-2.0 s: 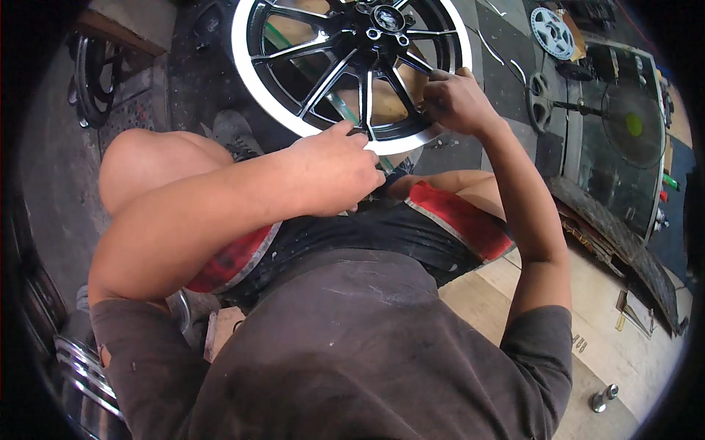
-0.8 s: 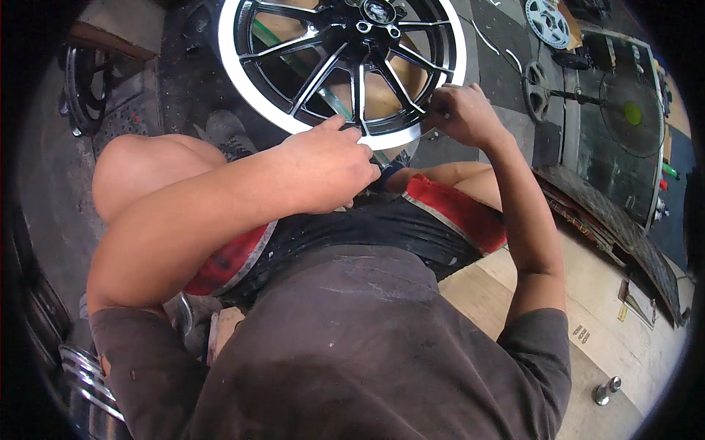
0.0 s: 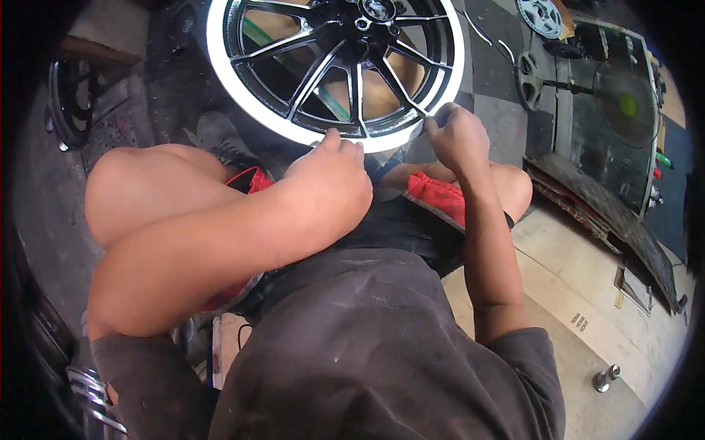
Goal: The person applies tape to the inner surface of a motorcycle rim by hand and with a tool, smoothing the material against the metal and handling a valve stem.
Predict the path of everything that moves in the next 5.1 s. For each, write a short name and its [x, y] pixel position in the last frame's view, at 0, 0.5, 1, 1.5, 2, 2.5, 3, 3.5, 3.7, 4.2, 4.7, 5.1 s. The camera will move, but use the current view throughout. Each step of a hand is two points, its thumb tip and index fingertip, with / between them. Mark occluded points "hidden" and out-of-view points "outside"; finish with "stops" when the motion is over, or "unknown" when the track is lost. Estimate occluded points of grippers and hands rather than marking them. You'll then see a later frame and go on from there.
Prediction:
black and silver spoked wheel rim: [350, 33] [350, 32] [348, 30] [337, 22] [334, 24] [336, 26] [337, 23] [347, 24] stops
thin metal blade tool: [428, 119] [400, 133] [427, 117] [390, 142] [455, 107] [440, 103] [421, 97] [401, 58] [395, 58] [392, 61] stops
left hand: [347, 204]/[344, 179] [346, 203]/[343, 182] [355, 153]/[372, 128] [275, 136]/[312, 118] [314, 180]/[317, 132] [324, 187]/[333, 141] [338, 172]/[360, 121] [319, 189]/[332, 149] [317, 191]/[329, 151] [316, 193]/[320, 153] [320, 186]/[316, 159] [322, 186]/[318, 160]
right hand: [430, 121]/[439, 123] [394, 142]/[409, 136] [437, 119]/[436, 103] [402, 156]/[389, 129] [453, 91]/[439, 76] [440, 93]/[429, 78] [417, 87]/[415, 79] [392, 51]/[395, 46] [387, 51]/[391, 48] [383, 54]/[388, 52] [384, 55]/[388, 53] [382, 62]/[386, 60]

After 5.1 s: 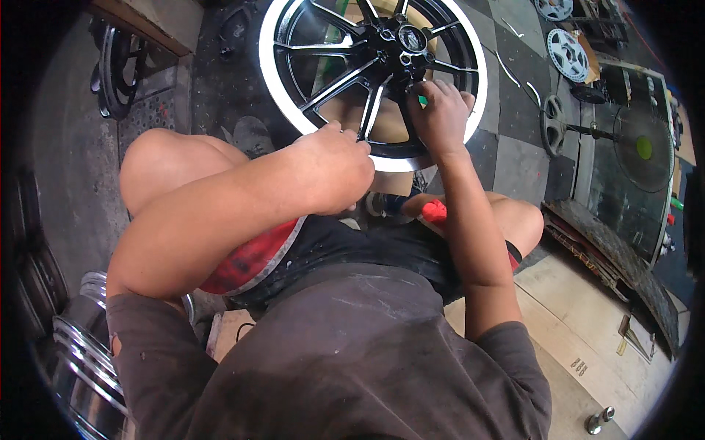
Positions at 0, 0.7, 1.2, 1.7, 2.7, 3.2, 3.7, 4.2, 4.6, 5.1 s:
thin metal blade tool: [420, 97] [427, 113] [430, 125] [436, 132] [450, 149] [439, 156] [437, 163] [393, 178] [451, 147] [434, 157]
left hand: [346, 199]/[346, 175] [342, 206]/[350, 173] [346, 189]/[348, 178] [349, 189]/[349, 180] [349, 210]/[358, 181] [359, 235]/[373, 215] [361, 237]/[368, 226] [366, 255]/[371, 244] [361, 202]/[385, 165] [359, 165]/[366, 156]
right hand: [415, 94]/[418, 92] [427, 110]/[428, 108] [428, 126]/[429, 122] [431, 138]/[435, 136] [457, 148]/[454, 139] [446, 158]/[445, 155] [440, 167]/[442, 163] [391, 169]/[396, 163] [449, 143]/[450, 137] [433, 152]/[435, 146]

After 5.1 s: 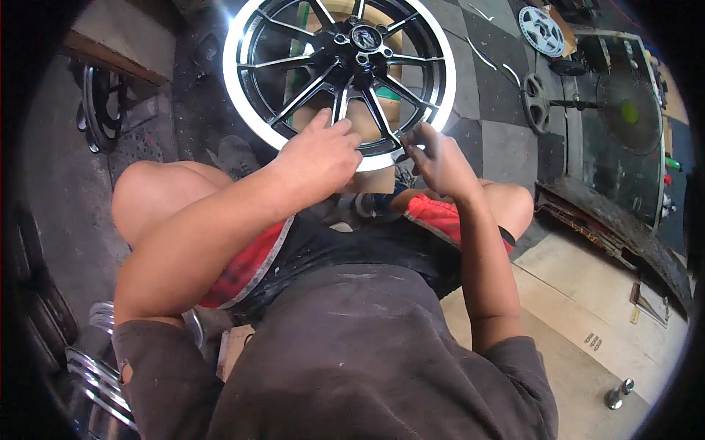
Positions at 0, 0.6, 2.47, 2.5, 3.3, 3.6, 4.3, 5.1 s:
thin metal blade tool: [411, 151] [409, 155] [400, 132] [400, 132] [415, 112] hidden hidden [386, 96]
left hand: [336, 169]/[343, 160] [307, 197]/[319, 151] [352, 147]/[345, 111] [350, 151]/[342, 118] [374, 152]/[360, 114] [352, 185]/[356, 146] [335, 198]/[337, 169] [336, 202]/[336, 173]
right hand: [409, 146]/[411, 140] [400, 128]/[397, 126] [395, 127]/[394, 124] [396, 127]/[394, 124] [407, 109]/[410, 110] [389, 87]/[393, 83] [380, 85]/[386, 85] [381, 94]/[382, 89]

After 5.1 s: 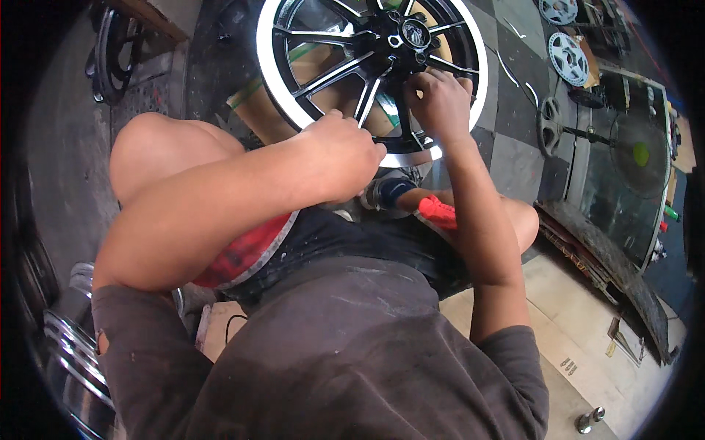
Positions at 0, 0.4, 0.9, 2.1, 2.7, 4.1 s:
thin metal blade tool: [416, 92] [426, 123] [420, 104] [422, 144] [420, 152] [394, 181]
left hand: [351, 190]/[356, 161] [351, 194]/[356, 162] [344, 182]/[341, 155] [341, 184]/[339, 157] [341, 192]/[341, 171] [328, 200]/[335, 178]
right hand: [412, 89]/[414, 84] [424, 123]/[426, 119] [416, 103]/[417, 100] [430, 147]/[432, 143] [426, 157]/[430, 153] [384, 151]/[381, 140]

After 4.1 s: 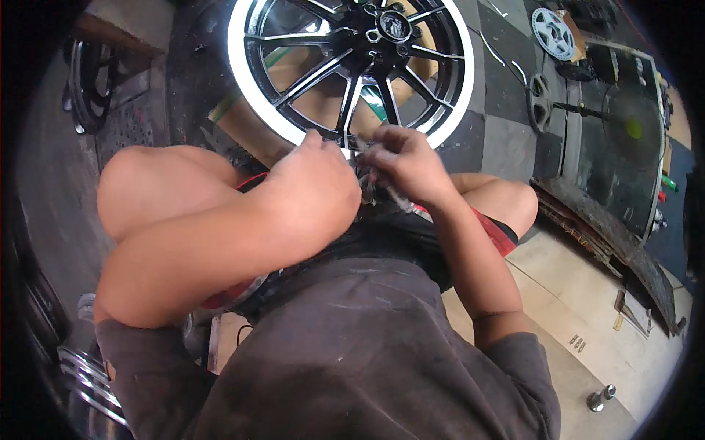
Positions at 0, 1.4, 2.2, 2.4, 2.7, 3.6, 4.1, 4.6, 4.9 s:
thin metal blade tool: [387, 179] [407, 78] [392, 76] [391, 76] [390, 76] [393, 77] [393, 83] stops
left hand: [321, 208]/[326, 183] [302, 138]/[309, 129] [324, 192]/[320, 166] [326, 193]/[320, 166] stops
right hand: [374, 150]/[370, 138] [404, 79]/[404, 73] [384, 74]/[393, 69] [384, 72]/[391, 70] [383, 71]/[391, 69] [386, 73]/[394, 71] [385, 82]/[392, 80] [377, 82]/[384, 79] [384, 85]/[390, 82]

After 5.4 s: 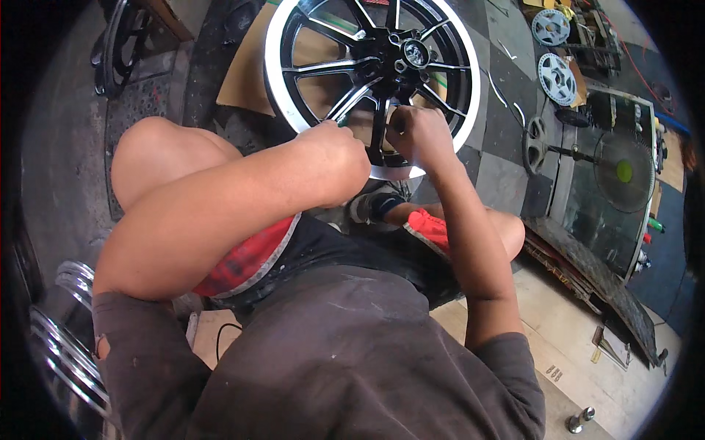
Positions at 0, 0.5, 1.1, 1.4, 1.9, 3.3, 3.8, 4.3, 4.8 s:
thin metal blade tool: [397, 128] [399, 125] [394, 145] [391, 153] [388, 161] [383, 196] [341, 181] [466, 152] [455, 154]
left hand: [336, 201]/[331, 178] [337, 204]/[330, 178] [336, 196]/[334, 178] [336, 197]/[333, 178] [335, 198]/[330, 177] [311, 120]/[340, 74] [310, 117]/[335, 73] [345, 132]/[351, 102] [387, 155]/[357, 113]
right hand: [393, 125]/[399, 124] [392, 122]/[395, 119] [391, 144]/[393, 139] [395, 159]/[395, 152] [393, 164]/[395, 157] [369, 172]/[366, 165] [327, 153]/[326, 147] [466, 124]/[460, 110] [464, 128]/[457, 116]

